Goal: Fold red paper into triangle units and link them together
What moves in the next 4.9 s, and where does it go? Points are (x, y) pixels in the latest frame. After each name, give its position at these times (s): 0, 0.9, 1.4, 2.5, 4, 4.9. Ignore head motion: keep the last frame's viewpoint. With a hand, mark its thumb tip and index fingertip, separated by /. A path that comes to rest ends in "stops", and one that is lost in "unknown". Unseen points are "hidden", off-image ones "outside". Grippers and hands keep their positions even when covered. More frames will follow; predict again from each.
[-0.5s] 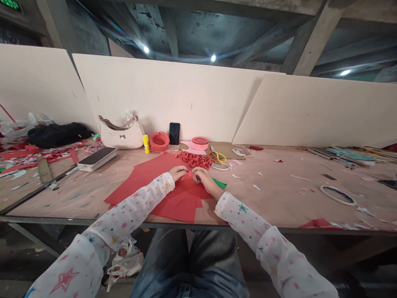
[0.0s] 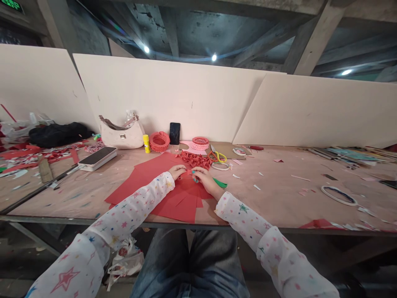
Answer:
left hand: (187, 168)/(188, 171) (188, 169)/(189, 172) (188, 168)/(188, 171) (190, 170)/(188, 173) (191, 174)/(189, 178) (190, 178)/(190, 179)

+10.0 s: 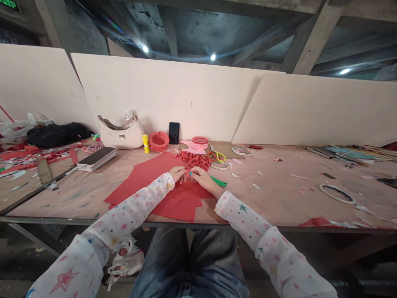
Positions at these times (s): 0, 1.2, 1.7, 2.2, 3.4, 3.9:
small red folding paper: (188, 173) (204, 163) hidden hidden hidden hidden
small red folding paper: hidden (187, 175) (187, 170) stops
left hand: (189, 170)/(189, 175) (186, 178)/(192, 172) (183, 167)/(185, 162) (186, 167)/(185, 163) (191, 168)/(188, 166) (191, 170)/(189, 167)
right hand: (190, 174)/(190, 175) (204, 165)/(205, 156) (193, 174)/(191, 165) (195, 170)/(193, 166) (193, 170)/(193, 166) (191, 173)/(191, 174)

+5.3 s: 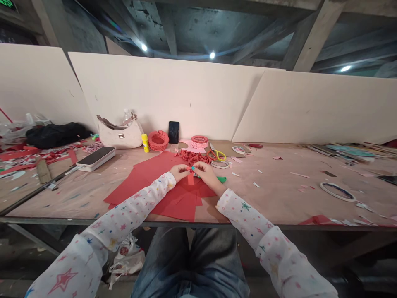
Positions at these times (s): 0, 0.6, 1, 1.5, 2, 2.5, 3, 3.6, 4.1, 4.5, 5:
left hand: (193, 172)/(192, 172) (192, 170)/(192, 171) (191, 170)/(192, 172) (190, 171)/(190, 176) (192, 170)/(189, 175) (193, 173)/(193, 177) (192, 174)/(193, 177) (193, 172)/(193, 177) (187, 166)/(189, 169) (192, 172)/(189, 177) (189, 170)/(188, 170)
right hand: (193, 168)/(192, 169) (194, 168)/(191, 167) (194, 168)/(192, 169) (194, 172)/(193, 175) (194, 174)/(194, 176) (195, 172)/(194, 174) (197, 170)/(197, 173) (198, 169)/(198, 171) (202, 165)/(201, 167) (194, 170)/(192, 171) (196, 174)/(194, 175)

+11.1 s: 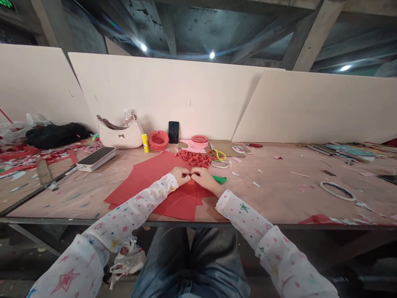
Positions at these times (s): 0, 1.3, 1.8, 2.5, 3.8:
left hand: (188, 177)/(186, 180) (187, 172)/(189, 175) (187, 171)/(188, 174) (186, 170)/(191, 172) (188, 174)/(193, 170)
right hand: (193, 175)/(194, 179) (195, 172)/(195, 173) (194, 174)/(192, 173) (195, 170)/(193, 168) (194, 170)/(193, 169)

